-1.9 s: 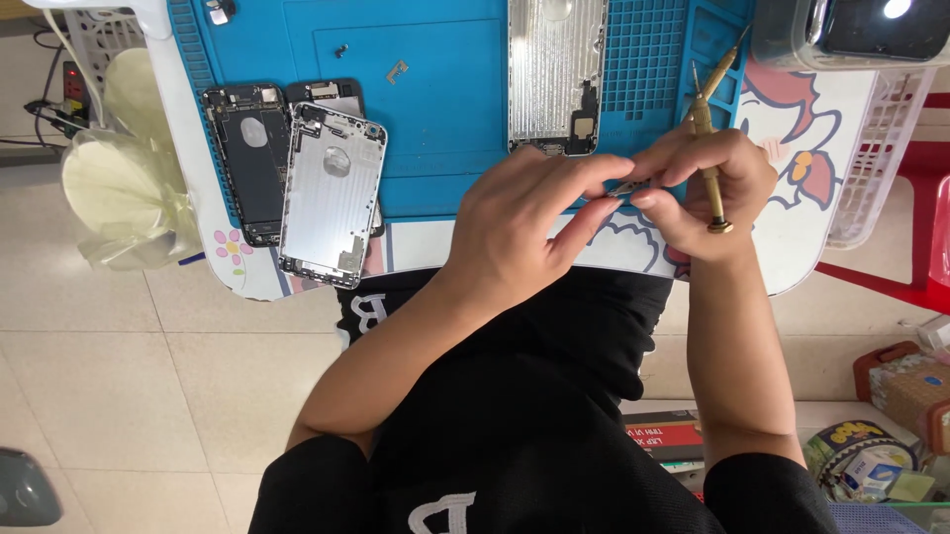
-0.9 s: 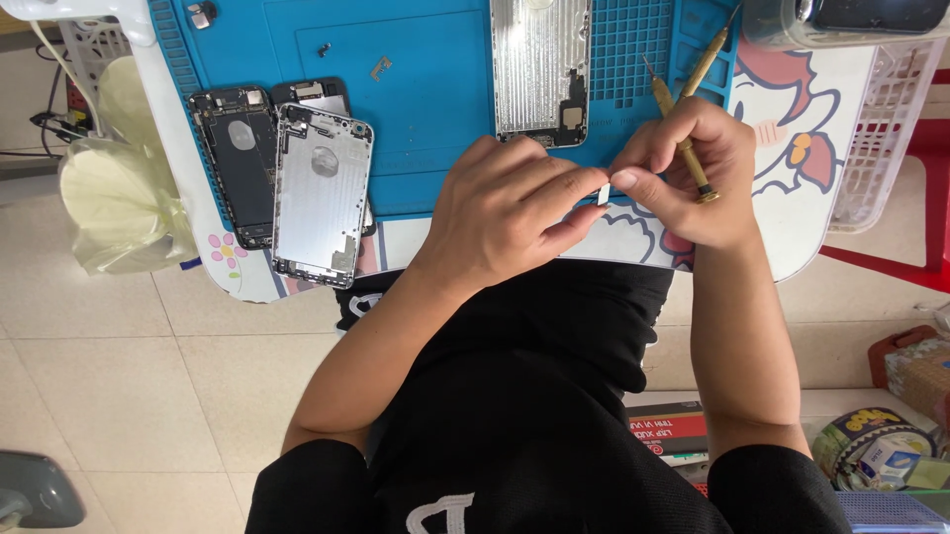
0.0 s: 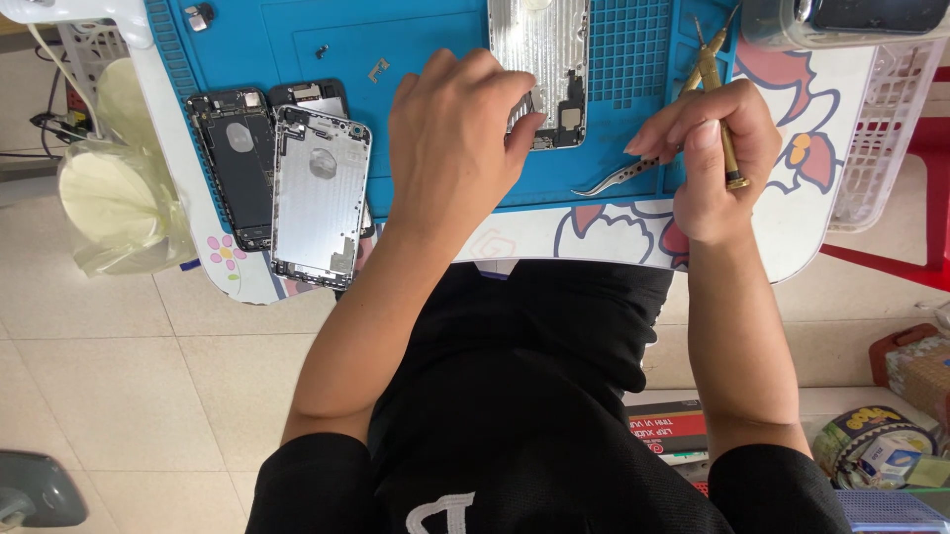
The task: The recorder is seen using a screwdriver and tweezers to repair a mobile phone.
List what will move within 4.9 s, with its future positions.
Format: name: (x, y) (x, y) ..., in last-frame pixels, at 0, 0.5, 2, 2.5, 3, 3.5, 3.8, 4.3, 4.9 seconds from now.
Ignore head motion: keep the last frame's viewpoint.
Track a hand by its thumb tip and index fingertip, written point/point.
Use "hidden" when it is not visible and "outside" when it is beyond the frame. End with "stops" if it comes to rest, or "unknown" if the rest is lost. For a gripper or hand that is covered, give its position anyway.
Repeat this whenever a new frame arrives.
brass precision screwdriver: (718, 107) (708, 109) (677, 114) (701, 120) (726, 152) (732, 173) (732, 179) hidden hidden
left hand: (535, 119)/(529, 87) (546, 109)/(545, 75) (559, 146)/(552, 121) (554, 174)/(558, 127) (556, 180)/(569, 140) (562, 182)/(581, 142) (571, 179)/(570, 153) (564, 167)/(551, 135) (565, 165)/(553, 128)
right hand: (706, 120)/(687, 135) (698, 122)/(679, 137) (602, 151)/(649, 141) (628, 162)/(675, 147) (660, 166)/(693, 157) (669, 173)/(698, 167) (673, 181)/(699, 171) (669, 196)/(690, 185) (674, 220)/(691, 204)

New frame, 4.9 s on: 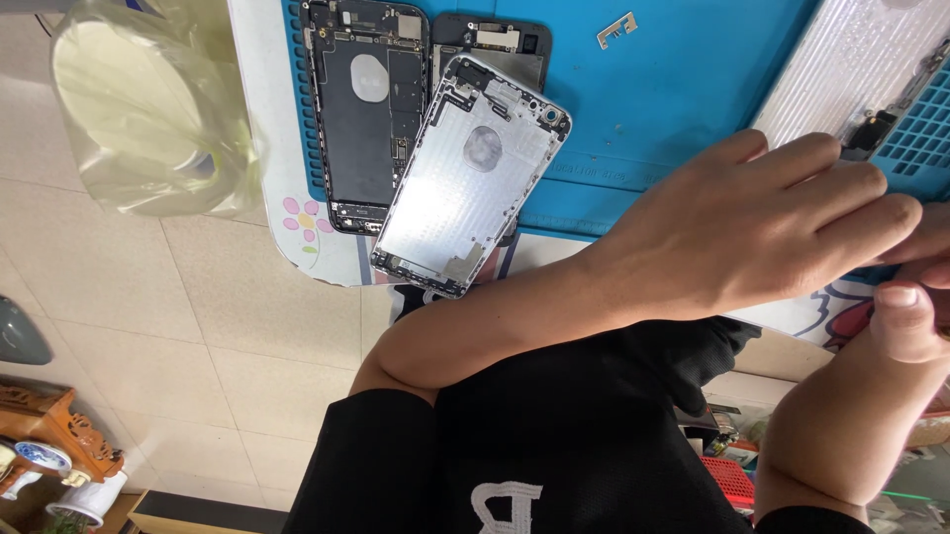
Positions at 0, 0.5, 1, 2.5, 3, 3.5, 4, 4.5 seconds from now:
small silver metal phone bracket: hidden hidden (933, 122) hidden hidden outside outside outside
left hand: (867, 241)/(906, 198) (881, 211)/(910, 165) (902, 142)/(930, 95) (938, 207)/(886, 218) outside outside outside outside
right hand: (883, 292)/(913, 279) (914, 274)/outside (944, 249)/outside unknown

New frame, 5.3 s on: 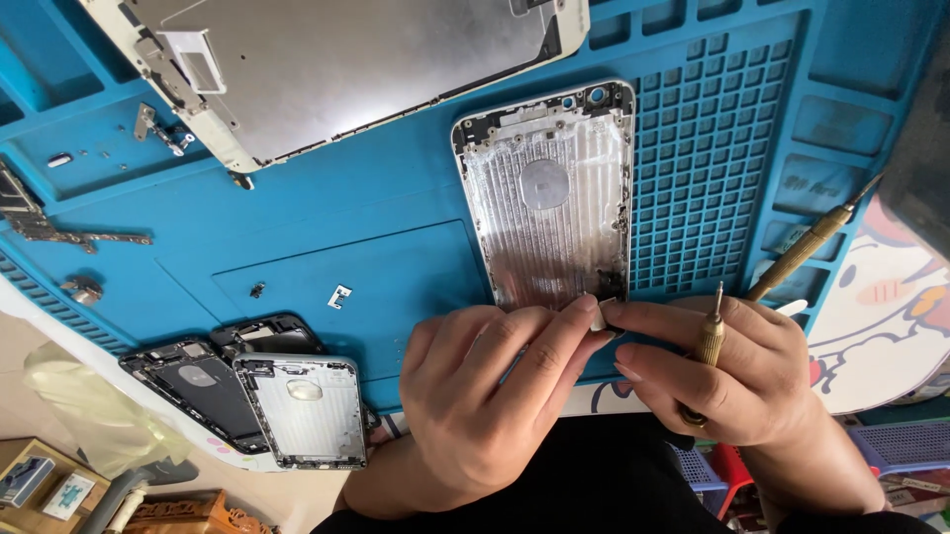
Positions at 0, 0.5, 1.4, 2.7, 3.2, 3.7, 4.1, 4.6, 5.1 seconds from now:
brass precision screwdriver: (707, 353) (707, 360) (738, 366) hidden hidden hidden (735, 383) (784, 409) (777, 407)
small silver metal phone bracket: (598, 316) (597, 313) (588, 335) hidden hidden hidden hidden (600, 346) (616, 339)
left hand: (600, 339)/(586, 296) (594, 331)/(582, 293) (586, 352)/(576, 327) (584, 306)/(560, 306) (598, 314)/(578, 324) (571, 294)/(555, 309) (572, 317)/(557, 304) (597, 338)/(602, 336) (599, 324)/(587, 339)
right hand: (625, 348)/(636, 344) (623, 356)/(635, 350) (632, 368)/(657, 376) unknown

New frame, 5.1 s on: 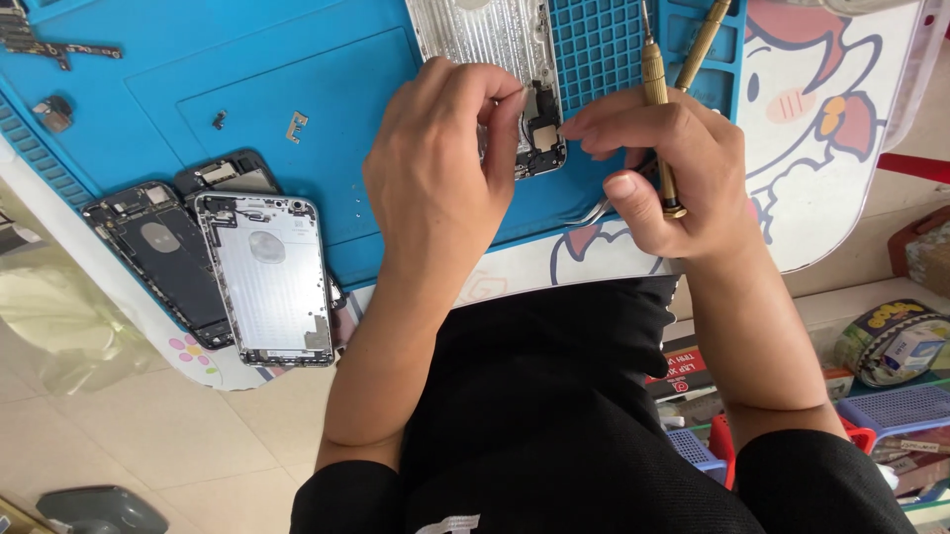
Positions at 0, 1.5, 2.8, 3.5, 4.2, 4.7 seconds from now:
brass precision screwdriver: (658, 104) (665, 126) (643, 118) (637, 115) (633, 117) (621, 112)
small silver metal phone bracket: (530, 101) (539, 119) (545, 114) (535, 113) (534, 109) (534, 103)
left hand: (516, 95)/(503, 96) (514, 156)/(525, 118) (535, 120)/(547, 90) (532, 119)/(518, 103) (526, 111)/(531, 93) (529, 111)/(525, 87)
right hand: (605, 170)/(608, 137) (617, 177)/(614, 155) (600, 154)/(599, 147) (608, 135)/(603, 138) (616, 130)/(602, 135) (603, 130)/(589, 131)

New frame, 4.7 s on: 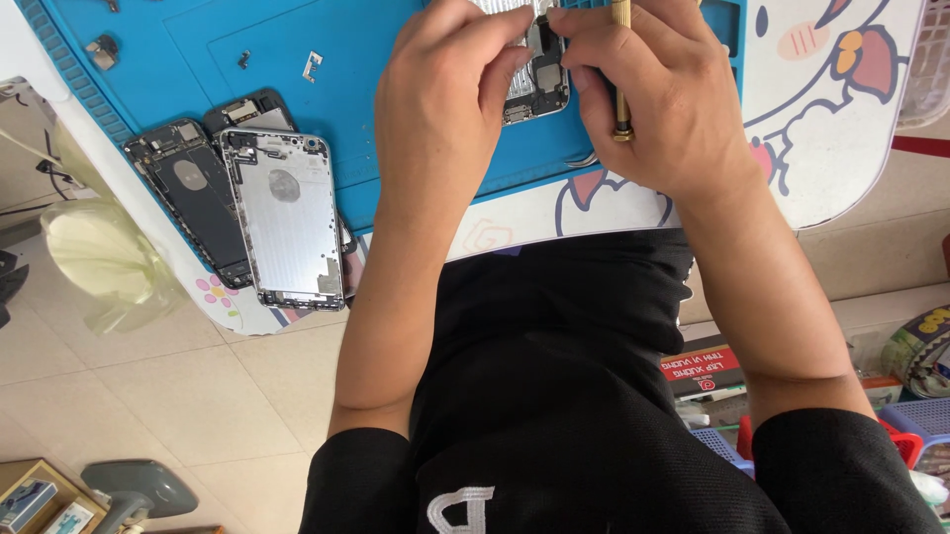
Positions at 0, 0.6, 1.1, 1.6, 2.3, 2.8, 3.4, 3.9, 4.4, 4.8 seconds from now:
brass precision screwdriver: (622, 44) (627, 44) (629, 47) (626, 59) (628, 51) (625, 59) (623, 66) (621, 89) stops
left hand: (529, 48)/(525, 21) (525, 50)/(512, 49) (521, 50)/(514, 45) (521, 49)/(511, 48) (511, 23)/outside (523, 35)/(509, 27) (496, 44)/(481, 40) (511, 63)/(500, 20) (507, 76)/(494, 43) (512, 69)/(500, 37)
right hand: (605, 68)/(589, 64) (606, 69)/(593, 64) (608, 72)/(595, 64) (607, 79)/(600, 77) (612, 81)/(600, 70) (610, 84)/(601, 79) (602, 81)/(601, 85) (601, 82)/(596, 80) (605, 89)/(592, 79) (604, 91)/(595, 87)

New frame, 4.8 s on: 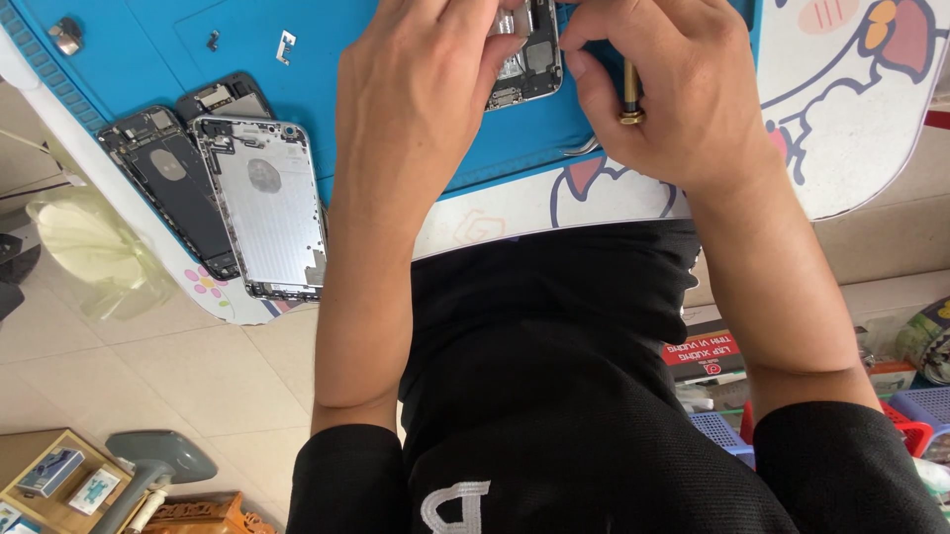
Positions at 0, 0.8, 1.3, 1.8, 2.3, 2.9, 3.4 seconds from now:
left hand: (507, 41)/(491, 3) (518, 27)/outside (504, 30)/(519, 5) (535, 24)/(520, 5) (505, 23)/outside (523, 19)/(499, 6) (518, 12)/(491, 14)

